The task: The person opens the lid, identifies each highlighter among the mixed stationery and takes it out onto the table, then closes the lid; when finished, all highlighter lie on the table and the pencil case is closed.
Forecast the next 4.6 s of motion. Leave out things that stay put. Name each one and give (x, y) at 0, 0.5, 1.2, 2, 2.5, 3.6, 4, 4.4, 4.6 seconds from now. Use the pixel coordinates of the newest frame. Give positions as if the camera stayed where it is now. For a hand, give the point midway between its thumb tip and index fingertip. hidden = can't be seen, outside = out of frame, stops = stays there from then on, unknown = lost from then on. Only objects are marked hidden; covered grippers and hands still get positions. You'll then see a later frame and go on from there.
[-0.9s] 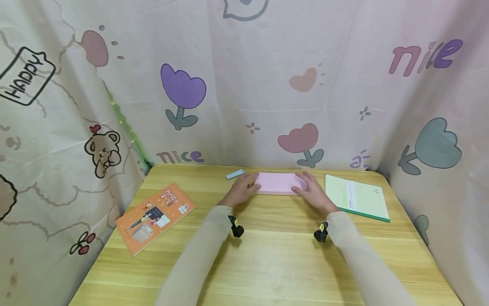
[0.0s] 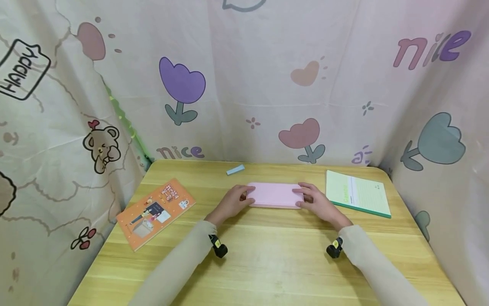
left hand: (250, 195) (249, 205) (256, 206) (256, 202) (251, 177) (246, 208) (247, 210) (247, 209) (243, 207)
right hand: (291, 198) (286, 207) (281, 205) (282, 204) (298, 195) (280, 202) stops

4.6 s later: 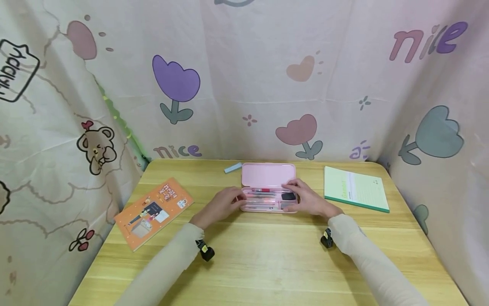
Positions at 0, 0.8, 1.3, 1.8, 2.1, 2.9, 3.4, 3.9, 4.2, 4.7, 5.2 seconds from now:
highlighter with orange cap: (258, 201) (249, 222) stops
highlighter with green cap: (260, 207) (260, 207) (260, 207) (260, 207) (260, 207) (260, 207) (260, 207) (254, 206) (247, 223) (247, 232) (247, 232)
left hand: (241, 205) (231, 224) (232, 225) (232, 225) (232, 225) (245, 209) (246, 210) (236, 209) (229, 225) (230, 235) (229, 235)

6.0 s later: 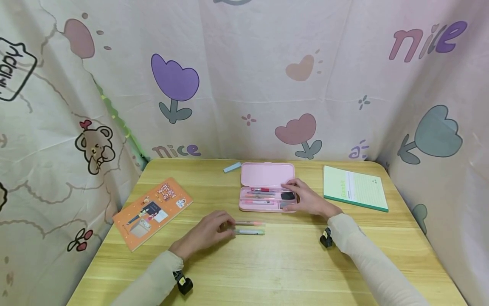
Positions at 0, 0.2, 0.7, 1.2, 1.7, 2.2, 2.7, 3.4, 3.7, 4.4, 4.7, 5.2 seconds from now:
pink highlighter with white label: (261, 202) (261, 202) (261, 202) (259, 205) (256, 195) (246, 224) (246, 241) stops
left hand: (230, 232) (232, 221) (242, 204) (242, 208) (239, 203) (226, 229) (226, 243) (224, 234) stops

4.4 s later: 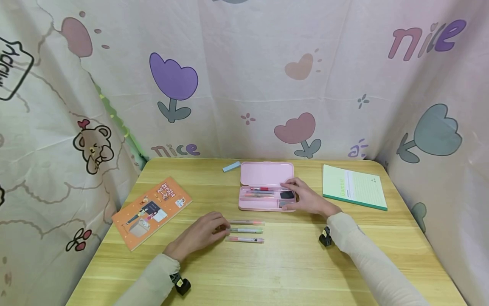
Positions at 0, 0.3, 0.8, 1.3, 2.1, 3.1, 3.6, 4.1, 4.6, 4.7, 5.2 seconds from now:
tan highlighter with coral cap: (260, 195) (260, 195) (260, 195) (260, 195) (260, 195) (257, 192) (250, 222) (246, 248) (245, 252) stops
left hand: (224, 234) (224, 234) (223, 232) (229, 206) (245, 195) (241, 197) (234, 226) (229, 252) (227, 256) (227, 256) (228, 240)

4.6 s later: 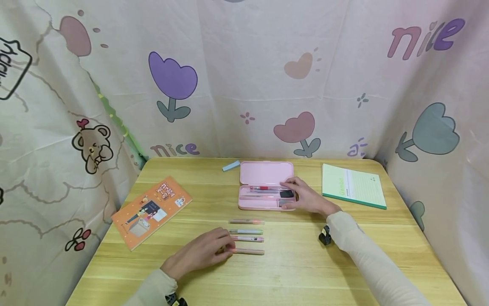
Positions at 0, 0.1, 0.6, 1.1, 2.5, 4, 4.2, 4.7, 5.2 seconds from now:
tan highlighter with pink cap: (261, 195) (261, 195) (261, 195) (261, 195) (261, 195) (260, 191) (260, 188) (279, 198) (287, 227)
left hand: (227, 255) (227, 256) (228, 239) (234, 195) (242, 196) unknown
right hand: (277, 196) (277, 196) (277, 197) (277, 196) (270, 195) (265, 198) (266, 197) (286, 201) (296, 229)

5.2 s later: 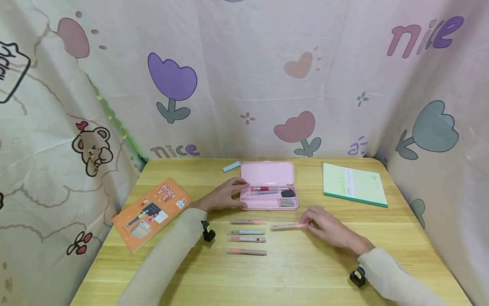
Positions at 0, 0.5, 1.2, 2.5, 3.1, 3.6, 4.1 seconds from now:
purple highlighter: (264, 192) (264, 192) (264, 192) (265, 193) (269, 189) (289, 210) (292, 239)
right hand: (298, 229) (298, 233) (294, 227) (270, 196) (277, 193) (300, 215) (305, 244)

